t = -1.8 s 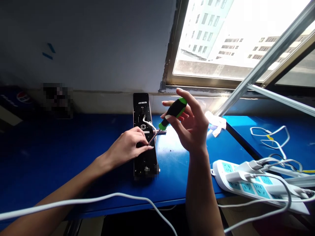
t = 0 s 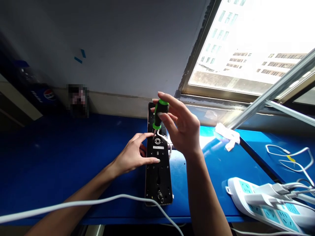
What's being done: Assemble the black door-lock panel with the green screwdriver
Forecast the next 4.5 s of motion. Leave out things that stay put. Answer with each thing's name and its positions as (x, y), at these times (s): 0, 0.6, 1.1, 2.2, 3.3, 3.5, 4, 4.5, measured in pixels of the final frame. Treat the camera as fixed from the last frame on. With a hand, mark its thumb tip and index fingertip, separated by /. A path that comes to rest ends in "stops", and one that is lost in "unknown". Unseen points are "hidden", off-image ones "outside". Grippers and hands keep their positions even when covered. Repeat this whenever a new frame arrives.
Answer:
green and black screwdriver: (159, 117) (162, 119) (162, 119) (163, 120) (161, 122) stops
left hand: (159, 161)/(155, 135) (159, 161)/(155, 135) (159, 161)/(155, 135) (159, 162)/(155, 136) (154, 145)/(156, 136) stops
right hand: (161, 117)/(158, 95) (169, 114)/(161, 96) (168, 114)/(160, 95) (171, 117)/(165, 96) (165, 117)/(158, 97) (161, 117)/(160, 98) (162, 118)/(157, 95) (159, 122)/(155, 99)

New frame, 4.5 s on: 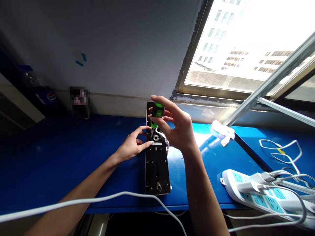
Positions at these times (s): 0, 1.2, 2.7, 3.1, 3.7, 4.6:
green and black screwdriver: (156, 118) (190, 116) (190, 123) (188, 123) (187, 123) (177, 126)
left hand: (153, 142)/(150, 129) (156, 138)/(157, 123) (159, 154)/(165, 147) (159, 153)/(161, 151) (162, 151)/(164, 147) (161, 152)/(164, 144)
right hand: (156, 118)/(152, 98) (186, 114)/(199, 95) (188, 119)/(201, 104) (184, 120)/(198, 104) (183, 126)/(205, 98) (179, 127)/(181, 106)

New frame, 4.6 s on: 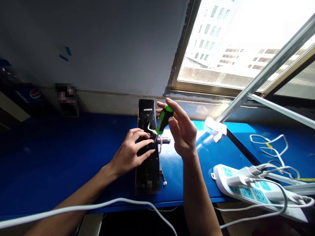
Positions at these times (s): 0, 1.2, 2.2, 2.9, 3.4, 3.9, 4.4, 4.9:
green and black screwdriver: (163, 123) (164, 124) (163, 124) (163, 125) (163, 125) (162, 124) (163, 125) (183, 118)
left hand: (152, 150)/(154, 142) (152, 151)/(155, 142) (152, 150)/(154, 141) (152, 150)/(151, 133) stops
right hand: (166, 124)/(166, 102) (166, 121)/(168, 104) (169, 121)/(162, 103) (167, 122)/(163, 104) (171, 122)/(164, 106) (162, 125)/(162, 105) (162, 123)/(163, 107) (181, 114)/(195, 100)

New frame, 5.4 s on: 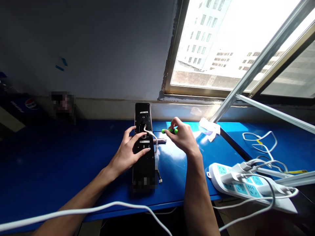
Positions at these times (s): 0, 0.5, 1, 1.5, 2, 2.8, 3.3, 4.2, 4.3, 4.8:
green and black screwdriver: (170, 130) (163, 149) (158, 147) stops
left hand: (147, 148)/(146, 134) (148, 143)/(147, 132) (146, 139)/(144, 126) (133, 133)/(134, 133) (135, 137)/(128, 146) (135, 137)/(127, 146) (135, 136)/(127, 146) (135, 137)/(128, 146) (135, 137)/(128, 146) (136, 138)/(132, 145)
right hand: (166, 131)/(170, 129) (161, 146)/(163, 142) (159, 140)/(162, 138) (158, 129)/(164, 136) (152, 135)/(162, 142) (152, 134)/(162, 141) (153, 133)/(163, 140) (154, 131)/(164, 139) (155, 130)/(164, 138) (160, 131)/(160, 134)

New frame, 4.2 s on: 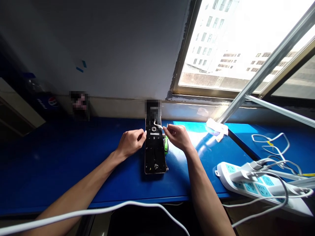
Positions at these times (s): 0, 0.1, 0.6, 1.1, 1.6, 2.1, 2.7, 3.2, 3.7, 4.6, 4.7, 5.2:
green and black screwdriver: (166, 144) (166, 144) (166, 144) (167, 142) (180, 121) (172, 95) (168, 108) (164, 114) (173, 109) (167, 101) (166, 99) (157, 101)
black door-lock panel: (155, 138) (155, 138) (155, 138) (154, 137) (154, 137) (155, 139) (155, 142) (156, 143) (155, 143) (157, 149) (157, 151) (159, 155)
left hand: (146, 133)/(139, 141) (146, 133)/(139, 141) (147, 133)/(143, 140) (150, 133)/(147, 126) (151, 133)/(147, 122) (151, 135)/(147, 124) (151, 139)/(148, 124) (151, 140)/(149, 125) (153, 140)/(152, 124) (154, 142)/(147, 120) (154, 143)/(148, 120) (155, 148)/(150, 122)
right hand: (164, 128)/(173, 135) (165, 127)/(174, 135) (169, 128)/(169, 131) (165, 141)/(169, 141) (178, 120)/(182, 116) (168, 90)/(171, 82) (164, 105)/(163, 99) (163, 112)/(158, 109) (169, 108)/(165, 102) (164, 100)/(163, 89) (164, 97)/(162, 87) (154, 97)/(151, 89)

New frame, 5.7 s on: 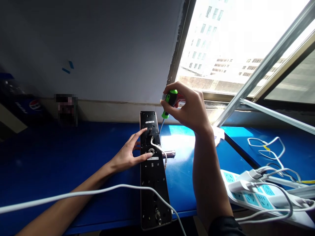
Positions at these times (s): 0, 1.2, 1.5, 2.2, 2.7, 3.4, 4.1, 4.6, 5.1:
left hand: (151, 154)/(147, 128) (155, 149)/(150, 128) stops
right hand: (165, 103)/(162, 96) (160, 96)/(164, 93) (163, 103)/(157, 93) (167, 103)/(164, 94) (170, 109)/(165, 95) (170, 111)/(163, 99) (167, 110)/(163, 96) stops

